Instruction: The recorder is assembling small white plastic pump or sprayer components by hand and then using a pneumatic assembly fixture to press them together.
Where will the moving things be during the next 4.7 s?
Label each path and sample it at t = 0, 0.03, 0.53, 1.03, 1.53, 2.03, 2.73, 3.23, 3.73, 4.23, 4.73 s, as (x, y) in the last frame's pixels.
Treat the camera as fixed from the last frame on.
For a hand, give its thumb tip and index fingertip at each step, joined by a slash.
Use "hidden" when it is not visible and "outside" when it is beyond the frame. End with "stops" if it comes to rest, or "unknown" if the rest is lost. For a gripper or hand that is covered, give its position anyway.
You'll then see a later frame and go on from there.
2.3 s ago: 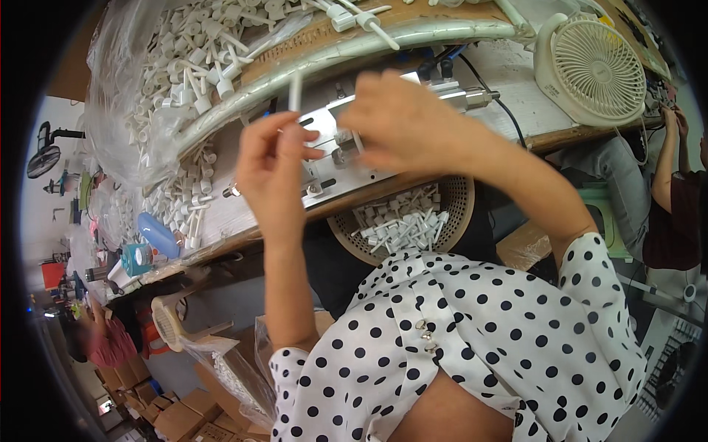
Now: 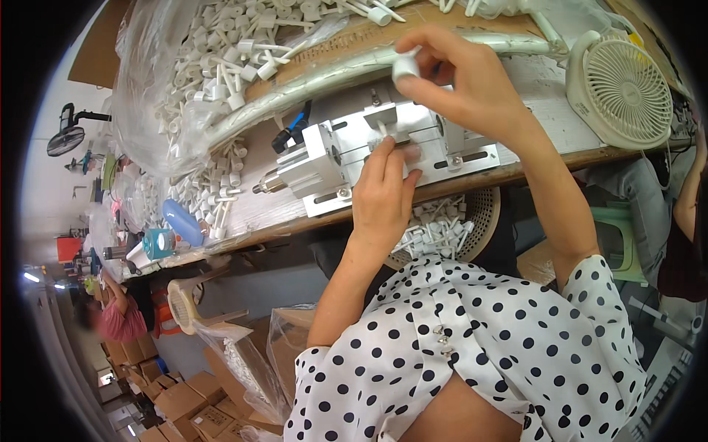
white plastic pump stem: (384, 133) (382, 132) (414, 218) hidden hidden hidden hidden hidden hidden hidden hidden
white plastic pump stem: (406, 69) (408, 75) (384, 136) (398, 174) hidden hidden hidden hidden hidden hidden hidden
white plastic pump stem: hidden hidden (270, 63) (294, 119) (379, 133) (421, 202) hidden hidden hidden hidden hidden
white plastic pump stem: hidden hidden hidden hidden (380, 35) (383, 137) (410, 185) hidden hidden hidden hidden
white plastic pump stem: hidden hidden hidden (265, 52) (265, 52) (268, 48) (331, 118) (382, 128) (415, 214) hidden hidden
white plastic pump stem: hidden hidden hidden hidden hidden hidden hidden (383, 32) (388, 129) (392, 159) hidden
white plastic pump stem: hidden hidden hidden hidden hidden hidden (272, 70) (272, 70) (277, 66) (283, 81) (377, 130)
left hand: (412, 170)/(403, 150) (413, 171)/(404, 150) (273, 63)/(266, 52) (317, 125)/(300, 120) (411, 167)/(396, 153) (257, 64)/(264, 58) (345, 128)/(333, 114) (412, 165)/(399, 143) (265, 65)/(269, 56) (289, 69)/(286, 62) (409, 166)/(398, 147)
right hand: (398, 77)/(402, 62) (408, 87)/(411, 69) (402, 169)/(406, 165) (380, 75)/(371, 64) (393, 44)/(388, 36) (403, 173)/(406, 166) (377, 9)/(382, 1) (391, 42)/(399, 37) (412, 173)/(395, 161) (380, 93)/(369, 81) (375, 42)/(381, 32)

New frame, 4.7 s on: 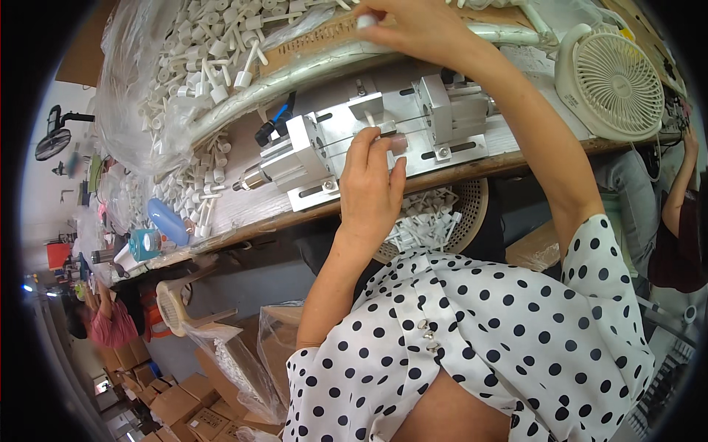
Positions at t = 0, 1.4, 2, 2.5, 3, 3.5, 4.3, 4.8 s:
white plastic pump stem: hidden (374, 121) (407, 198) hidden hidden hidden hidden hidden
white plastic pump stem: hidden (363, 9) (380, 125) (400, 162) hidden hidden hidden hidden
white plastic pump stem: hidden hidden (269, 49) (340, 94) (377, 121) (405, 201) hidden hidden
white plastic pump stem: hidden hidden hidden hidden (416, 34) (382, 130) hidden hidden
white plastic pump stem: hidden hidden hidden hidden hidden hidden (377, 120) (392, 152)
left hand: (401, 159)/(391, 138) (399, 162)/(393, 142) (257, 50)/(269, 36) (337, 128)/(338, 89) (408, 158)/(393, 138) (310, 18)/(298, 15) (400, 161)/(393, 141) (380, 108)/(377, 91)
right hand: (370, 32)/(376, 22) (367, 16)/(367, 7) (396, 171)/(389, 156) (412, 6)/(419, 0) (418, 46)/(411, 28) (397, 172)/(396, 156) outside (414, 144)/(421, 106)

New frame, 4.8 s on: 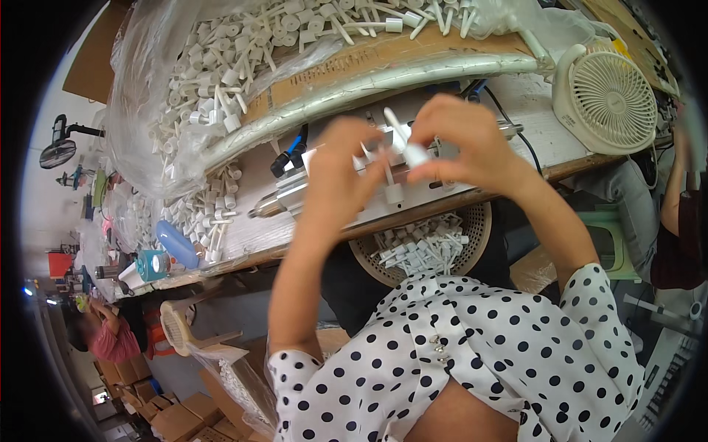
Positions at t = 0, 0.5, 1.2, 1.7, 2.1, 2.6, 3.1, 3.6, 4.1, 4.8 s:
white plastic pump stem: (407, 144) (377, 156) hidden hidden hidden hidden hidden hidden hidden hidden
white plastic pump stem: hidden hidden (300, 84) (377, 153) (389, 181) hidden hidden hidden hidden hidden
white plastic pump stem: hidden hidden (351, 31) (407, 86) (428, 159) (373, 155) hidden hidden hidden hidden
white plastic pump stem: hidden hidden hidden hidden hidden (338, 52) (377, 166) (375, 148) hidden hidden
white plastic pump stem: hidden hidden hidden hidden hidden hidden (403, 29) (400, 105) (383, 189) (402, 211)
left hand: (378, 142)/(375, 126) (305, 37)/(310, 30) (302, 104)/(296, 99) (399, 189)/(390, 175) (384, 114)/(366, 110) (359, 52)/(341, 46) (390, 195)/(385, 181) (403, 194)/(390, 164) (376, 196)/(382, 179) (402, 220)/(397, 204)
right hand: (412, 176)/(418, 139) (390, 208)/(394, 188) (376, 30)/(374, 24) (407, 110)/(411, 88) (426, 191)/(434, 159) (388, 206)/(391, 186) (406, 28)/(400, 21) (410, 84)/(393, 65) (420, 151)/(404, 145) (432, 171)/(442, 197)

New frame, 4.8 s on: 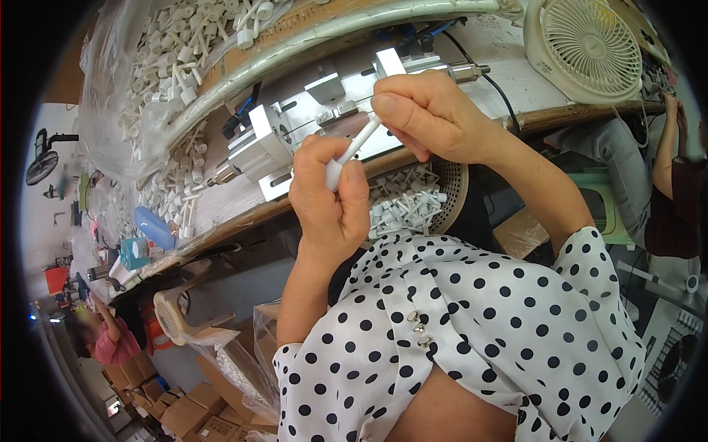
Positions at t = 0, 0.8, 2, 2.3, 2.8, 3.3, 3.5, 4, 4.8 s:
white plastic pump stem: (348, 152) (276, 161) (301, 146) (247, 174) (205, 200) (206, 203) (208, 202) hidden hidden
white plastic pump stem: hidden hidden (329, 106) (333, 103) (363, 186) hidden hidden hidden hidden
left hand: (351, 163)/(346, 147) (253, 171)/(277, 130) (296, 153)/(306, 158) (214, 181)/(219, 183) (212, 199)/(197, 194) (212, 203)/(205, 200) (211, 202)/(205, 199) (235, 87)/(233, 74) (353, 155)/(343, 139)
right hand: (373, 104)/(394, 137) outside (356, 144)/(361, 138) (357, 145)/(353, 137) (294, 27)/(283, 13) outside outside outside outside

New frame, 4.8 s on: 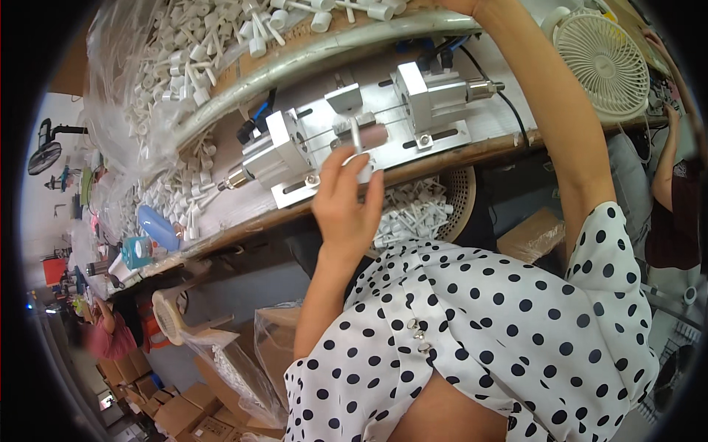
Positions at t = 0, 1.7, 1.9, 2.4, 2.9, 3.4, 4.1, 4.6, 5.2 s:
white plastic pump stem: hidden (349, 115) (367, 173) hidden hidden hidden hidden hidden hidden
white plastic pump stem: hidden hidden hidden (332, 91) (347, 151) (352, 142) (349, 121) (376, 190) hidden
white plastic pump stem: hidden hidden hidden hidden hidden hidden (349, 28) (363, 128) (356, 141)
left hand: (368, 169)/(360, 153) (270, 62)/(272, 49) (268, 55)/(271, 38) (333, 103)/(332, 91) (344, 167)/(344, 138) (361, 172)/(361, 150) (364, 171)/(367, 140) (306, 12)/(282, 21) (265, 82)/(262, 69)
right hand: outside (366, 161)/(361, 146) (358, 141)/(348, 125) (367, 74)/(349, 68) (390, 16)/(378, 7) (389, 18)/(370, 4) (358, 29)/(346, 21) (376, 143)/(380, 124) (352, 142)/(348, 124)

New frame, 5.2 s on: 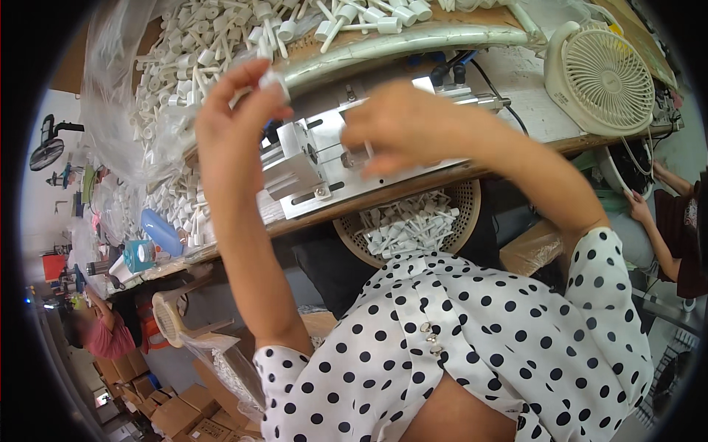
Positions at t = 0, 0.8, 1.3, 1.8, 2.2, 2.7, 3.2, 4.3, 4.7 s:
white plastic pump stem: (272, 83) (365, 136) hidden hidden hidden hidden hidden hidden hidden
white plastic pump stem: hidden (416, 81) (363, 126) (394, 215) hidden hidden hidden hidden hidden
white plastic pump stem: hidden (379, 29) (379, 29) (367, 28) (409, 78) (398, 92) (391, 78) (416, 204) (413, 192)
left hand: (276, 84)/(272, 69) (369, 127)/(360, 109) (251, 62)/(248, 53) (386, 171)/(375, 150) (394, 163)/(380, 144) (389, 186)/(381, 166) (386, 208)/(382, 195) (391, 190)/(403, 201) (401, 194)/(398, 203)
right hand: (365, 150)/(360, 131) (431, 109)/(420, 97) (378, 173)/(381, 160) (388, 26)/(368, 19) (424, 52)/(412, 48) (405, 85)/(402, 75) (408, 84)/(419, 74) (423, 158)/(413, 144) (411, 170)/(424, 165)

